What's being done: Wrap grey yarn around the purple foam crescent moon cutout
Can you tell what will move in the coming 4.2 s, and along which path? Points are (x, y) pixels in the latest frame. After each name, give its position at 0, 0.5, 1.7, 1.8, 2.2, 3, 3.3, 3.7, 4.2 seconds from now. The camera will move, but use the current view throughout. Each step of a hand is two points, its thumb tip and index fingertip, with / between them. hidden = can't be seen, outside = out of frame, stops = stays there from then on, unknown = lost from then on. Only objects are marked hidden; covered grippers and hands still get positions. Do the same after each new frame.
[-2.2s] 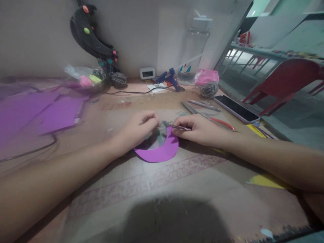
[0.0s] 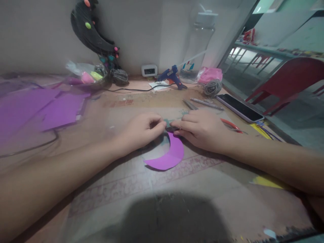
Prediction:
purple foam crescent moon: (173, 157) (173, 154) (172, 155) (172, 155) (171, 156) (171, 155) (173, 148) (173, 139) (174, 138)
small metal thread snips: (173, 128) (175, 125) (175, 127) (175, 127) (175, 128) (175, 125) (181, 123) (184, 117) (185, 117)
grey yarn strand: (168, 125) (168, 124) (168, 124) (167, 124) (167, 123) (167, 124) (167, 120) (169, 113) (169, 113)
left hand: (165, 123)/(159, 135) (164, 123)/(160, 134) (163, 123)/(159, 134) (163, 123)/(159, 134) (162, 124)/(159, 133) (163, 124)/(160, 133) (164, 117)/(159, 128) (168, 115)/(166, 118) (163, 112)/(162, 118)
right hand: (175, 131)/(173, 127) (177, 129)/(171, 121) (175, 131)/(172, 126) (174, 131)/(173, 126) (174, 131)/(173, 127) (175, 131)/(174, 124) (175, 129)/(182, 129) (175, 122)/(182, 129) (175, 122)/(184, 129)

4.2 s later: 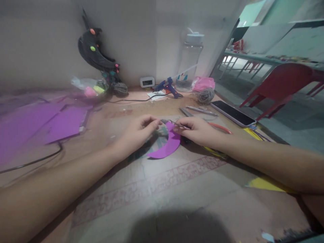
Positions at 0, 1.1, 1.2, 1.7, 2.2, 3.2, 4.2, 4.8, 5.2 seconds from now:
purple foam crescent moon: (171, 145) (170, 156) (171, 155) (170, 148) (170, 146) (169, 149) (166, 145) (166, 140) (165, 140)
small metal thread snips: (180, 126) (158, 125) stops
blue hot glue gun: (168, 86) (168, 86) (168, 86) (168, 86) (168, 86) (166, 85) (186, 102) (190, 107) (195, 107)
grey yarn strand: (165, 122) (169, 129) (170, 128) (167, 125) (169, 125) (167, 125) (169, 123) (168, 120) (165, 119)
left hand: (160, 122)/(160, 127) (166, 129)/(164, 135) (165, 129)/(163, 135) (162, 122)/(161, 128) (161, 121)/(160, 129) (161, 123)/(161, 130) (160, 121)/(160, 128) (157, 118)/(158, 122) (156, 118)/(157, 123)
right hand: (171, 130)/(180, 136) (176, 120)/(171, 106) (176, 121)/(170, 111) (171, 132)/(176, 135) (176, 129)/(176, 136) (165, 92)/(169, 92) (180, 116)/(178, 117) (177, 121)/(178, 122) (186, 115)/(187, 121)

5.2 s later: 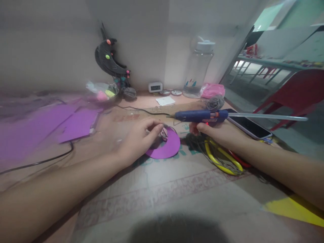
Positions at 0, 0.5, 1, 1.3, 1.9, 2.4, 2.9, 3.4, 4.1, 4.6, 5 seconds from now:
purple foam crescent moon: (171, 148) (170, 146) (169, 146) (169, 147) (169, 147) (169, 147) (171, 150) (172, 154) (172, 155) (172, 158) (172, 162)
blue hot glue gun: (204, 117) (201, 121) (201, 121) (200, 122) (201, 121) (200, 121) (201, 96) (177, 91) stops
grey yarn strand: (172, 127) (168, 124) (167, 125) (168, 125) (167, 125) (167, 125) (172, 129) (174, 131) (173, 131) (174, 134) (173, 135)
left hand: (162, 126)/(163, 130) (162, 123)/(163, 128) (162, 123)/(162, 128) (162, 122)/(162, 128) (162, 123)/(162, 128) (162, 123)/(162, 129) (164, 126)/(165, 132) (165, 128)/(166, 135) (167, 130)/(167, 136) (168, 132)/(166, 138) (170, 135)/(168, 141)
right hand: (193, 124)/(193, 130) (192, 127)/(193, 134) (191, 128)/(196, 134) (191, 127)/(194, 130) (191, 127)/(191, 126) (191, 127)/(192, 127) (192, 102)/(189, 106) (175, 97)/(177, 94) (177, 134)/(171, 119) (176, 136)/(178, 134) (178, 132)/(179, 135)

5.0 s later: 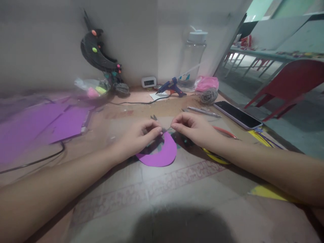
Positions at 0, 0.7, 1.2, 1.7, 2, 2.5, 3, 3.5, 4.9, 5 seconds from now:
purple foam crescent moon: (167, 156) (175, 164) (174, 160) (173, 159) (172, 160) (172, 155) (172, 156) (180, 158) (168, 130) (165, 128)
grey yarn strand: (167, 130) (168, 133) (168, 131) (167, 131) (167, 132) (167, 128) (166, 130) (167, 132) (158, 120) (160, 115)
left hand: (163, 129)/(162, 135) (165, 135)/(164, 140) (164, 133)/(165, 138) (165, 132)/(164, 137) (165, 132)/(164, 138) (163, 130)/(163, 136) (163, 130)/(163, 136) (164, 133)/(164, 138) (171, 144)/(172, 140) (169, 140)/(170, 140)
right hand: (171, 126)/(173, 129) (170, 128)/(172, 130) (170, 127)/(171, 129) (169, 129)/(170, 131) (170, 128)/(171, 132) (171, 127)/(166, 120) (170, 129)/(169, 132) (170, 128)/(170, 132) (171, 138)/(174, 136) (168, 140)/(170, 137)

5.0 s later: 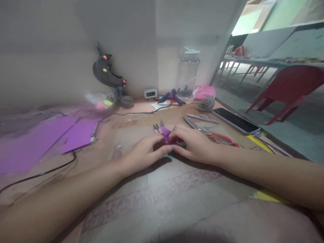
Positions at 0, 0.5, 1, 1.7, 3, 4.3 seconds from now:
purple foam crescent moon: (167, 135) (164, 125) (165, 127) (158, 122) (174, 136) (175, 142)
grey yarn strand: (162, 124) (177, 127) (167, 145) (208, 104) (200, 159) (200, 159)
left hand: (171, 146)/(172, 146) (156, 125)/(156, 134) (157, 125)/(156, 132) (150, 121)/(147, 131) (152, 120)/(159, 125) (161, 130)/(160, 135)
right hand: (170, 146)/(172, 143) (181, 122)/(181, 117) (171, 151)/(164, 149) (209, 101)/(205, 110) (180, 121)/(186, 126) (180, 120)/(186, 129)

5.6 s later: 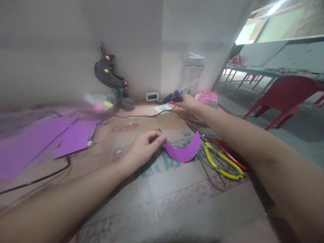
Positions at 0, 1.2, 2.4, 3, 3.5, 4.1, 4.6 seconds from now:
purple foam crescent moon: (184, 155) (175, 147) (175, 149) (175, 149) (175, 152) stops
blue hot glue gun: (174, 98) (197, 141) (198, 140) (197, 141) (196, 143) stops
left hand: (166, 137)/(165, 144) (163, 133)/(160, 140) stops
right hand: (174, 106)/(175, 101) (185, 149)/(186, 145) (188, 148)/(187, 144) (186, 148)/(187, 144) (185, 151)/(192, 149) (185, 152)/(186, 148) (185, 152)/(188, 149)

